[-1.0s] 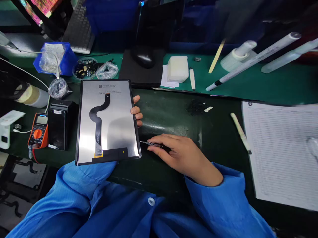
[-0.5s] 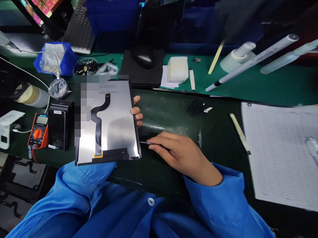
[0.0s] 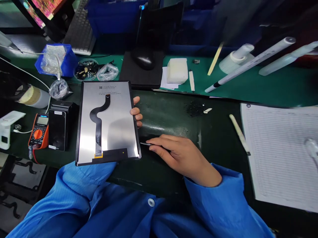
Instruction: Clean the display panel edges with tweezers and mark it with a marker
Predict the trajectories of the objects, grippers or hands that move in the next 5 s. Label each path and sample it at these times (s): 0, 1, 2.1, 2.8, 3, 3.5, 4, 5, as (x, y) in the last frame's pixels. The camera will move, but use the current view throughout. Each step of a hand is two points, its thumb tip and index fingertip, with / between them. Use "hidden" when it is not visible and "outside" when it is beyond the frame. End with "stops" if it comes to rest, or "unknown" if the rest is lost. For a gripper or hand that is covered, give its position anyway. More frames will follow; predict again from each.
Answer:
left hand: (112, 95)/(137, 97) (117, 96)/(137, 95) (118, 96)/(136, 95) (117, 98)/(136, 97) (116, 100)/(135, 98) (116, 100)/(136, 96) (118, 99)/(137, 95) (119, 101)/(136, 99)

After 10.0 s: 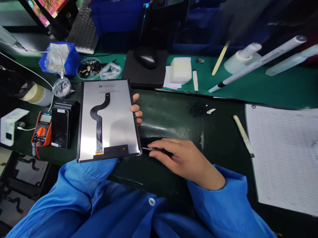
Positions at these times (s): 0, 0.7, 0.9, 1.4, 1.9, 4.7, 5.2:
display panel with ribbon cable: (108, 121) (108, 120) (108, 120) (108, 120) (107, 120) (98, 118) hidden
metal tweezers: (156, 150) (155, 149) (156, 150) (156, 151) (156, 151) (159, 143) (167, 134)
left hand: (121, 99)/(136, 97) (118, 98)/(136, 96) (117, 97)/(136, 96) (118, 98)/(135, 96) (119, 98)/(135, 95) (104, 91)/(123, 83) unknown
right hand: (151, 151)/(146, 148) (152, 150)/(146, 149) (150, 152)/(147, 147) (150, 153)/(147, 146) (150, 153)/(147, 147) (154, 144)/(148, 141) (166, 135)/(160, 132)

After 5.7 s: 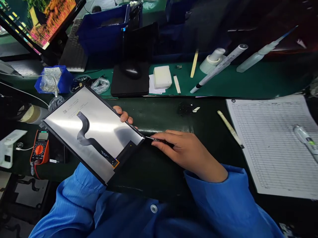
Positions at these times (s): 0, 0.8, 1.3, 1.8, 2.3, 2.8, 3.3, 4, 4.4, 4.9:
display panel with ribbon cable: hidden (94, 132) (94, 135) (97, 138) (95, 138) (93, 140) (92, 142) (92, 138) (94, 140) (94, 141)
metal tweezers: (157, 140) (155, 139) (156, 139) (158, 140) (156, 138) (153, 135) (152, 133) (157, 133) (155, 133) (159, 133)
right hand: (154, 142)/(149, 139) (155, 140)/(149, 140) (155, 140)/(149, 139) (154, 142)/(150, 140) (156, 139)/(152, 145) (153, 138)/(153, 147) (153, 136)/(150, 144) (155, 134)/(148, 129) (153, 135)/(149, 136) (156, 133)/(152, 134)

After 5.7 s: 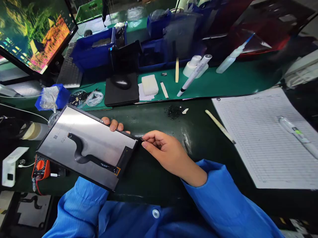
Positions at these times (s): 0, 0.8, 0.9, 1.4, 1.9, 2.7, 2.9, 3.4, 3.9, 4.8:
display panel with ribbon cable: (89, 147) (89, 146) (89, 146) (88, 147) (88, 146) (101, 174) (114, 190) (142, 226) (143, 221) (135, 213)
metal tweezers: (150, 141) (149, 143) (149, 142) (155, 132) (152, 146) hidden hidden hidden (170, 194) (166, 175)
left hand: (95, 127)/(105, 125) (98, 128)/(107, 127) (96, 128)/(107, 127) (98, 126)/(108, 128) (93, 133)/(111, 129) (87, 152)/(95, 145) (61, 168)/(69, 159) (141, 211)/(140, 183) (144, 194)/(147, 185) (145, 182)/(148, 174)
right hand: (143, 143)/(141, 141) (141, 144)/(140, 145) (142, 142)/(140, 145) (151, 132)/(147, 137) (144, 145)/(141, 146) unknown

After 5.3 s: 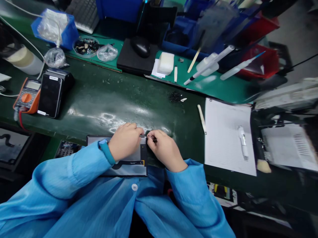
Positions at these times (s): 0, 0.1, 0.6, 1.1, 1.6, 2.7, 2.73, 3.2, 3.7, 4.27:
display panel with ribbon cable: (118, 157) (118, 157) (118, 157) (118, 157) (118, 157) (115, 173) (114, 174) (116, 141) (100, 95) (104, 91)
metal tweezers: (154, 139) (154, 139) (154, 137) (154, 137) (156, 137) (155, 161) (157, 164) (184, 161) (155, 126) hidden
left hand: (139, 137)/(141, 135) (143, 136)/(144, 135) (145, 133)/(143, 136) (145, 134)/(142, 135) (144, 132)/(141, 134) (130, 155)/(135, 144) (127, 155)/(133, 143) (54, 147)/(56, 139) unknown
right hand: (149, 137)/(147, 139) (149, 137)/(147, 139) (149, 136)/(148, 137) (149, 136)/(148, 138) (151, 136)/(149, 137) (139, 163)/(141, 162) (141, 165)/(143, 163) (168, 160)/(170, 160) (137, 119)/(145, 128) (173, 83)/(175, 82)

